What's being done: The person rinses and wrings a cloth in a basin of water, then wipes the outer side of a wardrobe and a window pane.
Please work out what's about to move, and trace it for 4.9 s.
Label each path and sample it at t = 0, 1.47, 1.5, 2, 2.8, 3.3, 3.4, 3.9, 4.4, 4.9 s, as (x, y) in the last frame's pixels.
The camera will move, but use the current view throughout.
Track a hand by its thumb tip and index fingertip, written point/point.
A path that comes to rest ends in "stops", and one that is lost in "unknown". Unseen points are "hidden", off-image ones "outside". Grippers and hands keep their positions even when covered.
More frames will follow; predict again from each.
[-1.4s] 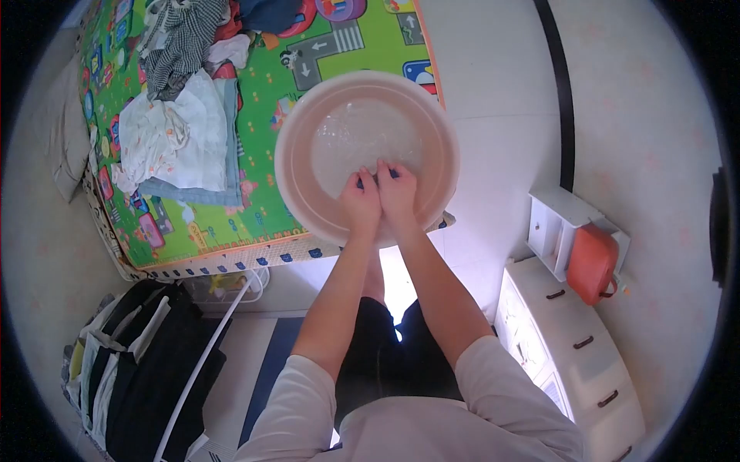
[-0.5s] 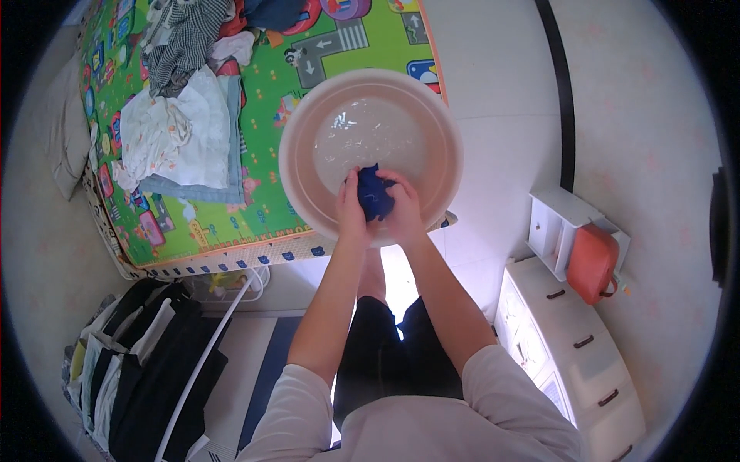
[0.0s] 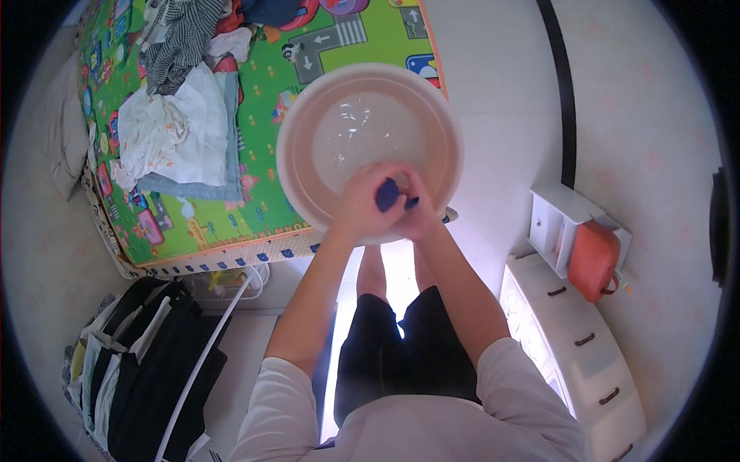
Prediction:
blue cleaning cloth: (388, 194) (387, 211) (388, 214) (404, 225) (372, 193) (378, 185) (383, 191) (419, 225) (388, 194) (381, 185)
left hand: (403, 191)/(403, 178) (374, 169)/(374, 196) (384, 174)/(378, 202) (420, 220)/(410, 220) (338, 162)/(352, 176) (345, 160)/(363, 168) (360, 159)/(369, 176) (436, 220)/(426, 220) (347, 161)/(362, 180) (345, 162)/(362, 175)
right hand: (396, 176)/(369, 178) (409, 178)/(396, 174) (410, 177)/(391, 176) (397, 197)/(386, 184) (382, 171)/(385, 176) (387, 171)/(391, 163) (401, 167)/(398, 159) (422, 181)/(393, 169) (405, 154)/(399, 176) (397, 163)/(397, 166)

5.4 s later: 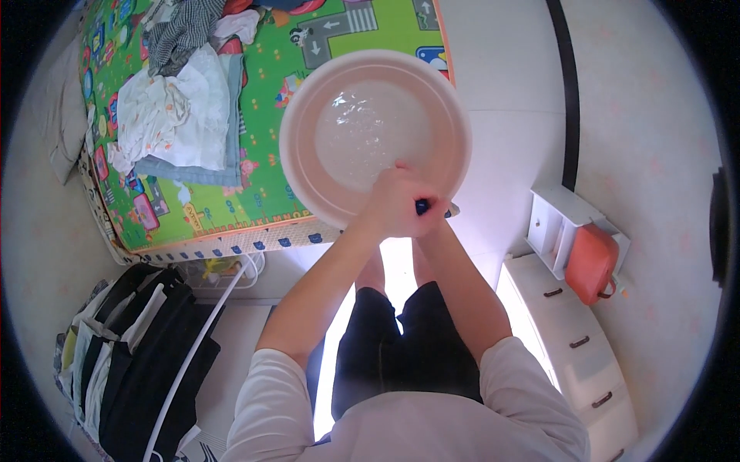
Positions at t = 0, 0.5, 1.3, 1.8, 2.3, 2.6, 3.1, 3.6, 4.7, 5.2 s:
blue cleaning cloth: (422, 206) (354, 190) (335, 212) (235, 324) (225, 414) outside outside outside outside outside
left hand: (438, 204)/(429, 205) (317, 157)/(329, 172) (303, 208)/(310, 195) (210, 346)/(193, 297) (228, 430)/(208, 412) outside outside outside outside outside
right hand: (427, 199)/(416, 182) (370, 161)/(368, 171) (363, 193)/(361, 185) (263, 325)/(227, 278) (244, 407)/(215, 399) (224, 454)/(184, 413) outside (318, 461)/outside outside outside

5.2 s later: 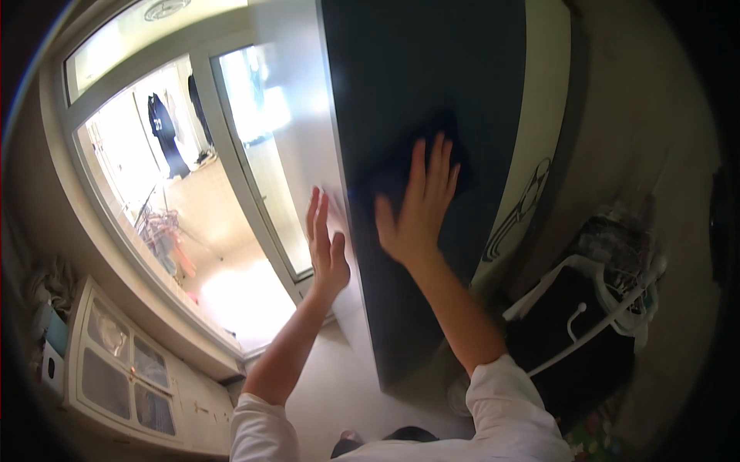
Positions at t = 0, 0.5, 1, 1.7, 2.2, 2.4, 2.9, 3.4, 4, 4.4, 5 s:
blue cleaning cloth: (419, 164) (407, 23) (420, 98) (440, 245) (442, 295) (438, 286) outside (427, 265) outside (463, 183) (497, 121)
left hand: (339, 232)/(322, 191) (350, 244)/(346, 200) (344, 244)/(341, 202) (343, 240)/(331, 196) unknown
right hand: (369, 196)/(423, 141) (359, 47)/outside (366, 137)/(414, 77) outside (417, 302)/(452, 285) (417, 290)/(453, 274) outside (384, 291)/(419, 250) outside (424, 206)/(467, 158) (484, 66)/(519, 41)

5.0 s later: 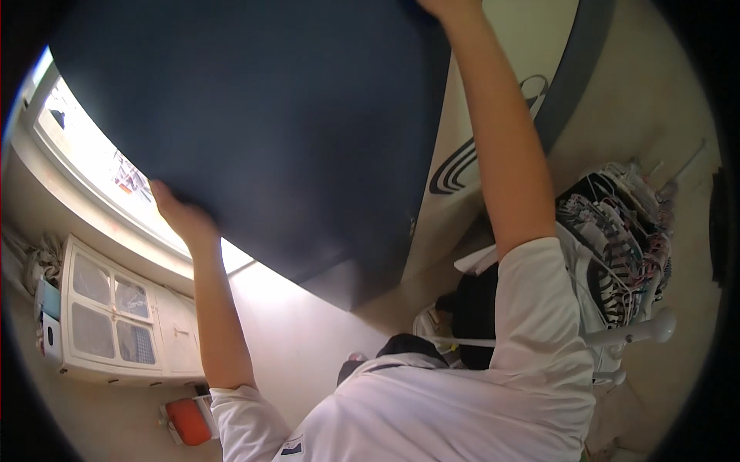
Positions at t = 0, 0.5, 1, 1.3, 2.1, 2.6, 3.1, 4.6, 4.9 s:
blue cleaning cloth: (421, 6) (395, 213) (269, 228) (229, 202) (142, 20) (215, 138) outside (199, 23) (218, 80)
left hand: (152, 174)/(167, 149) (147, 186)/(162, 162) (225, 293)/(194, 268) (233, 297)/(228, 244) (149, 16)/(164, 3) (232, 193)/(224, 146) unknown
right hand: outside (367, 224)/(406, 200) (259, 267)/(227, 249) (216, 250)/(186, 230) (220, 206)/(244, 146) (233, 214)/(266, 155) (229, 225)/(290, 165) (271, 237)/(305, 226) (243, 219)/(239, 221)

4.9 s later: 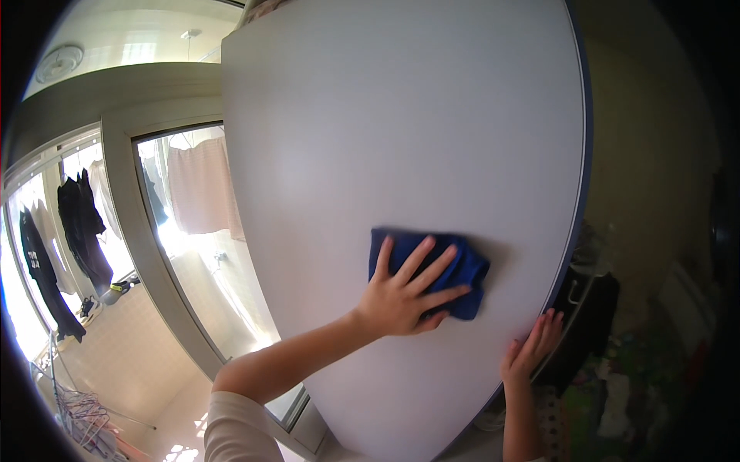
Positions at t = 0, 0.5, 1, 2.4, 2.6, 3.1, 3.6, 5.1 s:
blue cleaning cloth: (430, 270) (290, 18) (432, 158) (280, 308) (368, 356) (322, 337) (424, 398) (304, 362)
left hand: (444, 313)/(464, 288) (331, 16)/outside (477, 207)/(487, 151) (301, 316)/(279, 299) (393, 360)/(361, 345) (339, 345)/(320, 328) (447, 404)/(428, 387) (317, 365)/(292, 363)

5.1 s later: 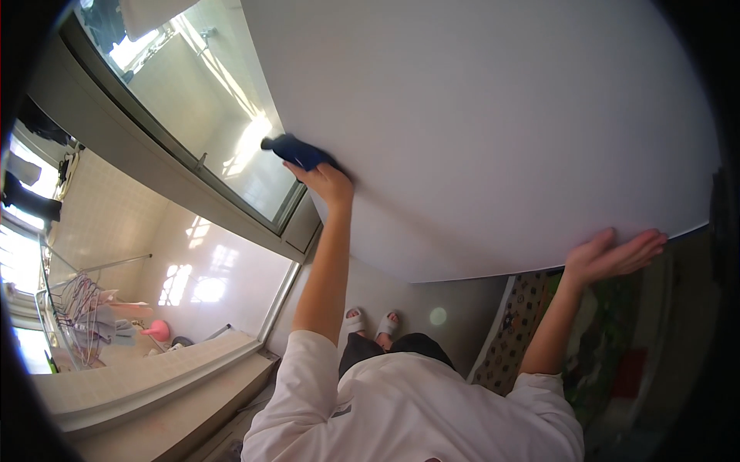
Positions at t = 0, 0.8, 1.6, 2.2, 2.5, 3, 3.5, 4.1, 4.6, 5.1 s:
blue cleaning cloth: (303, 155) (472, 263) (417, 232) (367, 224) (417, 262) (357, 233) (380, 250) (393, 263) (344, 240) (377, 260)
left hand: (321, 160)/(286, 156) (471, 253)/(444, 248) (400, 307)/(396, 297) (387, 330)/(387, 322) (398, 334)/(398, 328) (392, 320)/(392, 315) (402, 326)/(402, 321) (395, 317)/(395, 313) (390, 326)/(390, 321) (384, 323)/(381, 318)
right hand: (614, 227)/(656, 227) (490, 311)/(486, 306) (416, 262)/(396, 243) (381, 242)/(363, 234) (431, 276)/(418, 271) (374, 250)/(356, 241) (389, 262)/(380, 256) (401, 272)/(394, 268) (348, 248)/(344, 244) (384, 269)/(379, 265)

